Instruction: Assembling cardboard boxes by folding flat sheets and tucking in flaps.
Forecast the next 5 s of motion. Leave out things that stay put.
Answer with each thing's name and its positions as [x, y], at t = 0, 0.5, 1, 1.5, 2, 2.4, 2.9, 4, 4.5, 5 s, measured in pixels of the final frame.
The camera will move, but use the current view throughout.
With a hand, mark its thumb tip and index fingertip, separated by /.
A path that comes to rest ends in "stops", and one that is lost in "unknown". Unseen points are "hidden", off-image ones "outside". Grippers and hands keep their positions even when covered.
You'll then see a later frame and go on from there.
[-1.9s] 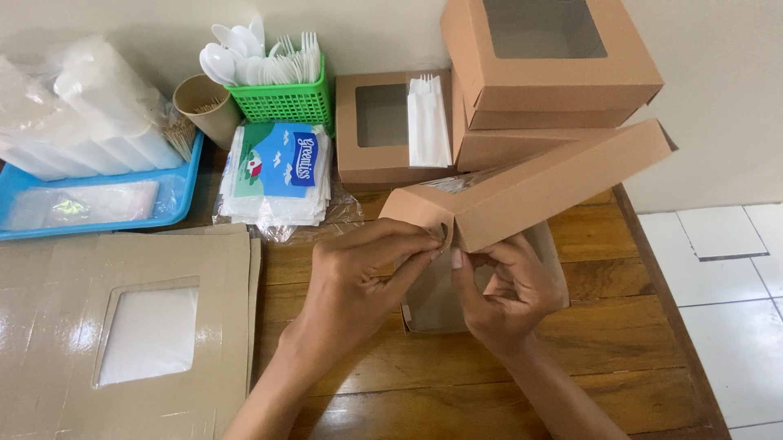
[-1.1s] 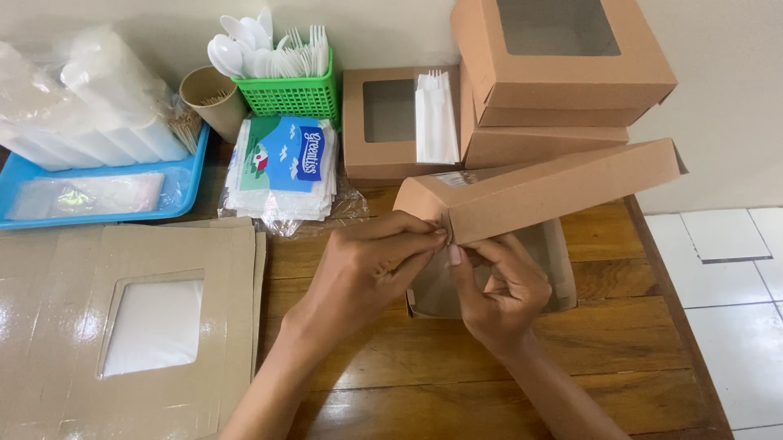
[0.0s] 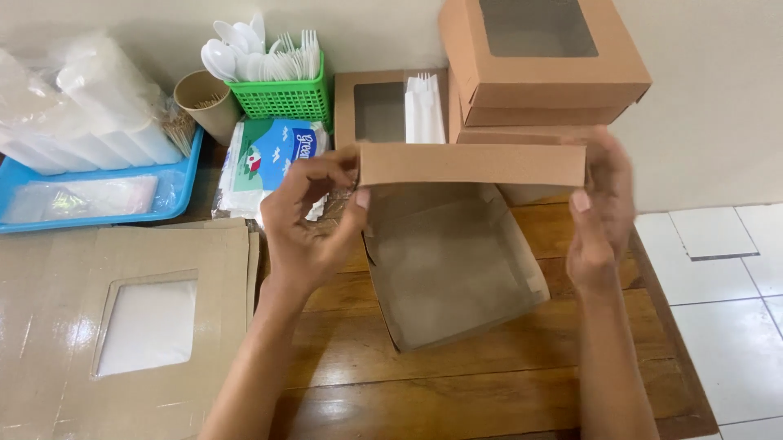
brown cardboard window box: [462, 232] [479, 260] [473, 256] [460, 249] [440, 269] [458, 286] [413, 297] [410, 300] [420, 290] [435, 299]
left hand: [364, 194]/[348, 182] [423, 322]/[452, 282] [391, 261]/[386, 190] [395, 325]/[360, 187] [327, 254]/[328, 181] [281, 228]/[290, 178] [477, 397]/[341, 324] [445, 390]/[364, 314] [446, 391]/[339, 319] [425, 428]/[399, 379]
right hand: [579, 193]/[591, 131] [540, 208]/[520, 184] [495, 233]/[503, 182] [480, 252]/[503, 170] [518, 299]/[489, 204] [558, 316]/[512, 234] [483, 370]/[477, 273] [460, 400]/[453, 310] [461, 376]/[460, 325] [496, 330]/[500, 283]

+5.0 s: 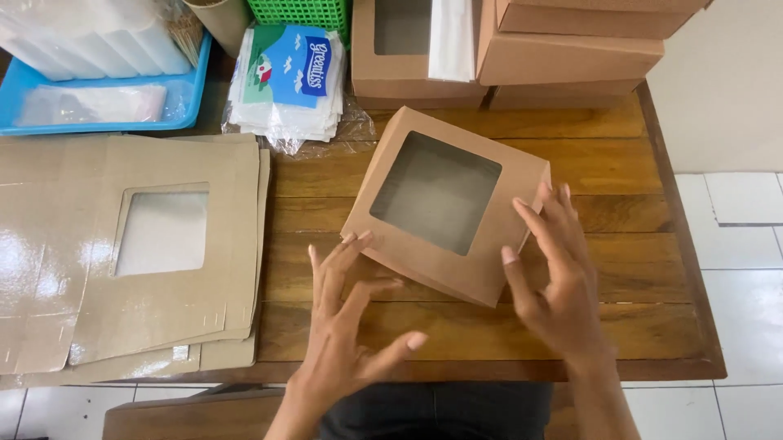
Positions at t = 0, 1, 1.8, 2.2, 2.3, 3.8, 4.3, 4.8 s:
brown cardboard window box: [445, 204] [439, 212] [440, 196] [468, 172] [470, 168] [439, 148] [453, 184] [374, 7]
wrapped white fork and napkin packet: [453, 37] [453, 37] [453, 37] [453, 37] [453, 37] [265, 64] [270, 79] [270, 79]
left hand: [425, 334]/[402, 290] [402, 200]/[364, 151] [426, 240]/[388, 181] [406, 109]/[394, 95] [410, 80]/[399, 74] [267, 92]/[237, 61] [417, 231]/[377, 177] [341, 94]/[288, 30]
right hand: [507, 251]/[516, 202] [486, 198]/[529, 149] [470, 248]/[500, 193] [500, 218]/[531, 168] [494, 207]/[526, 154] [340, 85]/[335, 54] [505, 269]/[546, 233] [431, 121]/[475, 55]

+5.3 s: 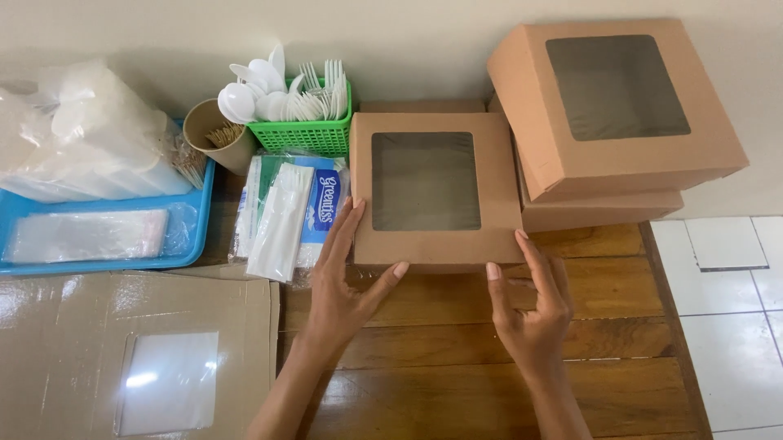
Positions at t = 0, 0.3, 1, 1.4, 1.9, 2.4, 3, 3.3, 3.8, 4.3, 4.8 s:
brown cardboard window box: [433, 189] [433, 170] [441, 165] stops
brown cardboard window box: [615, 106] [615, 106] [615, 106] [596, 106] [600, 104] [537, 179] stops
flat cardboard box sheet with window: [135, 361] [135, 361] [135, 361] [135, 361] [135, 361] [135, 361] [135, 361] [93, 367] [91, 372] [128, 386] [139, 380]
left hand: [405, 265]/[361, 202] [411, 241]/[364, 177] [462, 213]/[425, 149] [594, 129]/[535, 78] [527, 113]/[512, 72] outside/[278, 399] outside outside outside outside outside
right hand: [494, 267]/[519, 235] [494, 247]/[519, 220] [598, 243]/[618, 215] [711, 164]/[766, 144] [734, 165]/outside [347, 409]/[332, 375] outside [292, 433]/outside outside outside [327, 419]/[346, 352]

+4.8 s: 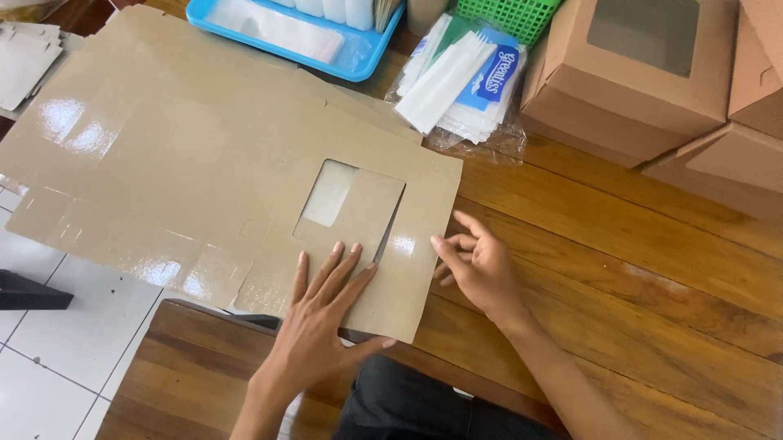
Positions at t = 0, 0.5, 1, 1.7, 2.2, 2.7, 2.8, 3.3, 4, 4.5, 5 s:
flat cardboard box sheet with window: [239, 189] [246, 192] [340, 229] [495, 296] [524, 310] [519, 312] [511, 312] [501, 303] [532, 313] [521, 304] [426, 271]
left hand: [396, 345]/[376, 260] [384, 344]/[356, 255] [373, 327]/[358, 253] [477, 340]/[480, 278] [516, 362]/[516, 309] [539, 373]/[544, 322] [533, 371]/[540, 319] [483, 294]/[467, 246] [461, 291]/[403, 218] [456, 268]/[421, 224] [560, 327]/[574, 297]
right hand: [433, 242]/[454, 210] [422, 218]/[429, 248] [546, 299]/[544, 322] [755, 404]/[759, 382] outside [585, 393]/[578, 368] [614, 406]/[616, 378] outside outside outside [661, 415]/[711, 402]

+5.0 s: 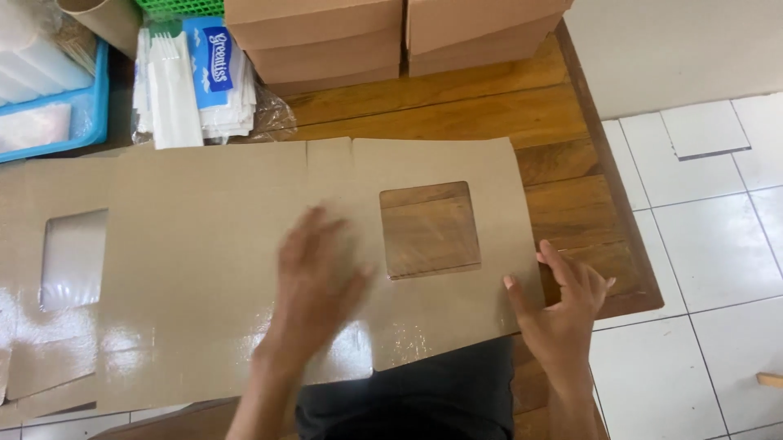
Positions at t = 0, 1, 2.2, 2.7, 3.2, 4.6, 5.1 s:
flat cardboard box sheet with window: [316, 263] [312, 262] [303, 253] [300, 255] [300, 255] [300, 255] [307, 256]
left hand: [367, 264]/[354, 234] [481, 279]/[486, 243] [476, 274]/[484, 258] [484, 270]/[487, 255] [491, 273]/[490, 241] [498, 265]/[530, 226] [506, 250]/[511, 221]
right hand: [504, 282]/[536, 247] [497, 188]/[515, 190] [517, 274]/[526, 276] [515, 253]/[523, 257] [505, 209]/[514, 210] [507, 258]/[522, 244] [521, 277]/[524, 255]

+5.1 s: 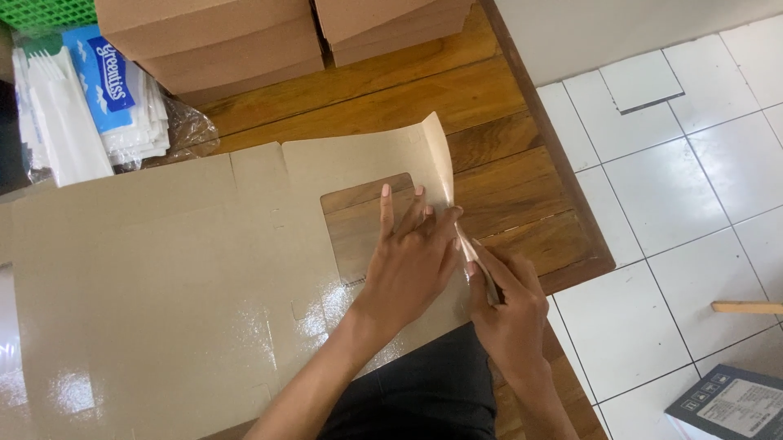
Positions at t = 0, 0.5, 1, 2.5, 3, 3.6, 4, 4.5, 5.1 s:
left hand: [456, 241]/[457, 209] [455, 239]/[439, 211] [457, 261]/[440, 195] [458, 275]/[429, 211] [460, 280]/[431, 198] [459, 280]/[421, 177] [454, 280]/[425, 211] [453, 279]/[425, 206] [454, 278]/[425, 194]
right hand: [474, 266]/[474, 243] [428, 295]/[450, 249] [476, 257]/[456, 246] [449, 234]/[474, 204] [473, 289]/[490, 244] [446, 218]/[470, 193] [435, 154]/[451, 135] [431, 175]/[450, 150] [453, 247]/[470, 195]

